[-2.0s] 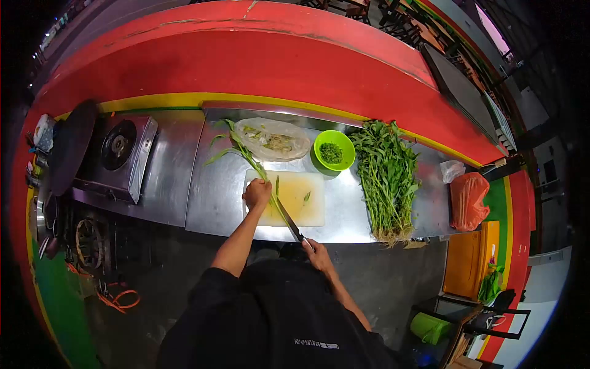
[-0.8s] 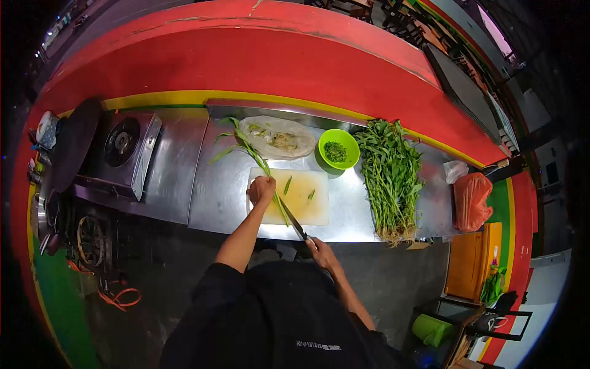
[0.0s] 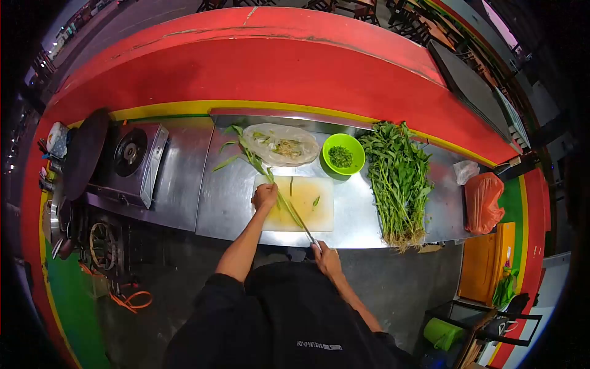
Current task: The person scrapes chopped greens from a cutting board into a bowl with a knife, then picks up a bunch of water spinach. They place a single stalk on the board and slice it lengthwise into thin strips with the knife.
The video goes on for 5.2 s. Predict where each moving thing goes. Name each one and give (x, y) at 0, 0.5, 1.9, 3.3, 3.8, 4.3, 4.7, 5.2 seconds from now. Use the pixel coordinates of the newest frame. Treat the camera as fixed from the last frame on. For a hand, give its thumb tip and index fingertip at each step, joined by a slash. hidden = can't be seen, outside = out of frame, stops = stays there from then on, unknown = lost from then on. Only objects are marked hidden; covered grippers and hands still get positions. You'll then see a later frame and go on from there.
kitchen knife: (305, 229) (315, 221) (302, 234) (310, 224) (313, 223) (294, 227) (294, 230) (297, 223)
single water spinach stalk: (268, 176) (269, 177) (268, 179) (270, 180) (277, 182) (271, 191) stops
left hand: (276, 183)/(273, 187) (281, 176)/(269, 181) (275, 181)/(274, 185) (296, 213)/(284, 207) (290, 215)/(290, 216) (283, 232)/(284, 231) (274, 228)/(275, 225) (279, 235)/(279, 233)
right hand: (313, 245)/(317, 244) (323, 240)/(324, 240) (314, 248)/(314, 251) (319, 242)/(317, 247) (322, 242)/(318, 245) (307, 242)/(308, 251) (307, 247)/(304, 251) (308, 238)/(310, 241)

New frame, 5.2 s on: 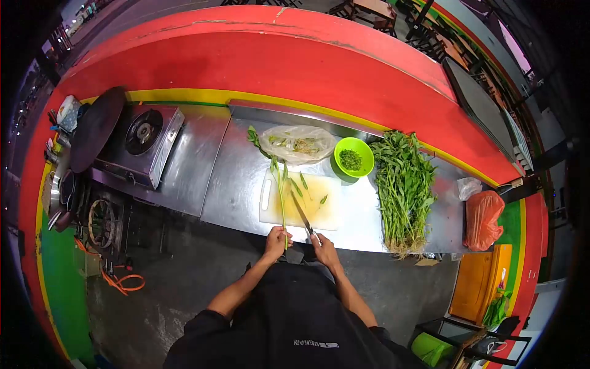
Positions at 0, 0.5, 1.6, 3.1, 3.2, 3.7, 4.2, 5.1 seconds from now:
left hand: (284, 228)/(285, 227) (288, 230)/(288, 229) (289, 229)/(290, 229) (286, 236)/(286, 234) (286, 236)/(286, 234) (289, 235)/(288, 234) (291, 237)/(287, 235) (292, 244)/(285, 242)
right hand: (313, 233)/(314, 237) (316, 234)/(316, 236) (306, 242)/(307, 243) (305, 232)/(303, 239) (305, 232)/(303, 238) (304, 233)/(300, 241) (305, 233)/(304, 236) (305, 232)/(304, 238)

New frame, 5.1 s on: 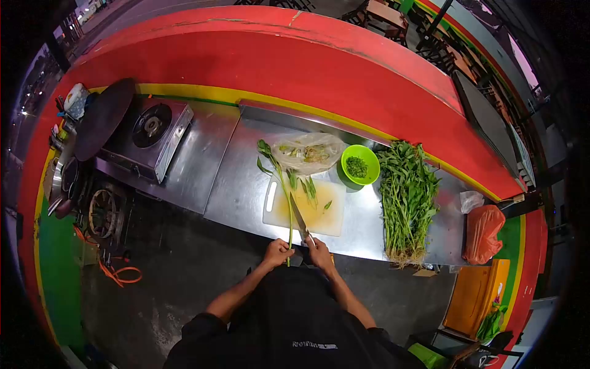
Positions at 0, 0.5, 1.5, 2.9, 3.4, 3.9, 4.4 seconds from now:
kitchen knife: (301, 221) (300, 221) (303, 220) (312, 206) (314, 212) stops
single water spinach stalk: (288, 200) (288, 202) (273, 207) (265, 212) (262, 212) (265, 211) (270, 211)
left hand: (294, 247)/(287, 245) (293, 252)/(288, 250) (285, 249)/(285, 247) (266, 242)/(264, 248) (260, 242)/(259, 247) (267, 241)/(267, 243) (271, 244)/(271, 240)
right hand: (308, 236)/(307, 242) (307, 237)/(310, 240) (311, 237)/(307, 242) (317, 217)/(323, 214) (323, 224)/(328, 220) (328, 231)/(334, 227) (325, 229)/(329, 225)

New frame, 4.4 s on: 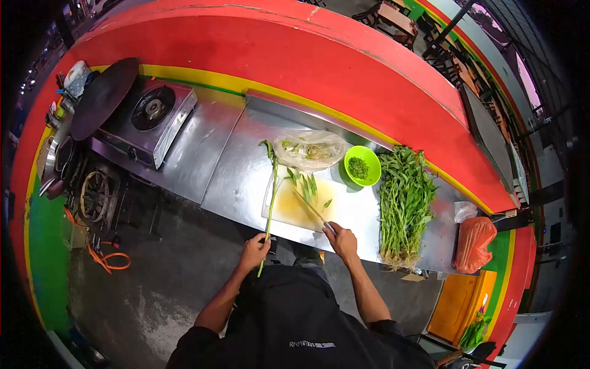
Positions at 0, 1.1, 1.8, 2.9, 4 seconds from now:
kitchen knife: (315, 213) (326, 217) (290, 218) (298, 215) (292, 213)
right hand: (325, 228)/(329, 224) (333, 231)/(336, 231) (299, 231)/(294, 237) (304, 234)/(305, 232) (300, 231)/(301, 230)

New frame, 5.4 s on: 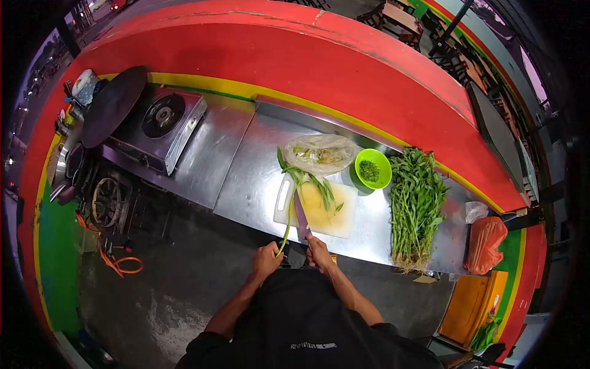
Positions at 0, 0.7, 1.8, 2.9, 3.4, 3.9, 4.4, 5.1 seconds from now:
kitchen knife: (301, 219) (302, 218) (302, 219) (313, 217) (316, 217) (313, 223) stops
single water spinach stalk: (289, 212) (291, 214) (297, 216) (273, 222) (273, 213) (288, 223) (289, 223) (296, 227)
left hand: (283, 251)/(275, 252) (284, 251)/(276, 251) (284, 254)/(276, 256) (270, 243)/(263, 247) (265, 237)/(256, 240) (271, 257)/(262, 257) stops
right hand: (310, 232)/(302, 238) (307, 234)/(307, 239) (307, 236)/(309, 238) (317, 237)/(317, 242) (321, 240)/(320, 246) (320, 239)/(313, 245) stops

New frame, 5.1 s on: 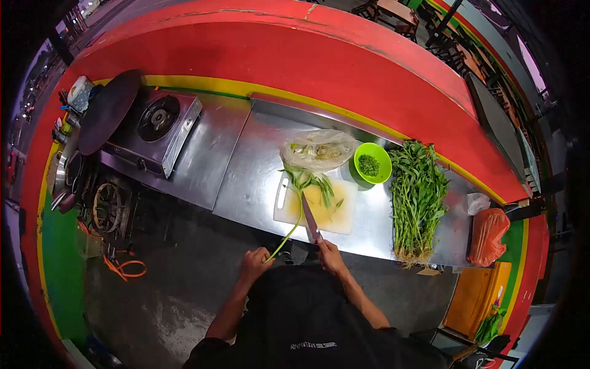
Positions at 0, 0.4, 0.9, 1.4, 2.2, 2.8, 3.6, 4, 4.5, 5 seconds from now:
kitchen knife: (311, 220) (310, 220) (310, 219) (310, 219) (312, 223) (313, 222) (324, 226) (325, 229) stops
single water spinach stalk: (296, 225) (295, 223) (292, 224) (292, 225) (292, 231) (294, 230) (299, 235) (300, 237) (303, 237) (296, 237)
left hand: (274, 258)/(266, 256) (272, 257)/(263, 256) (270, 257)/(261, 255) (267, 259)/(258, 257) (265, 264)/(257, 261) (266, 264)/(257, 261) (269, 266)/(261, 263) stops
right hand: (319, 236)/(314, 244) (319, 236)/(313, 243) (319, 236)/(317, 238) (319, 237)/(322, 240) (322, 239)/(325, 239) (324, 237)/(327, 237) (337, 239)/(340, 234) (339, 241)/(342, 236) (340, 244)/(344, 237) (335, 248)/(339, 242)

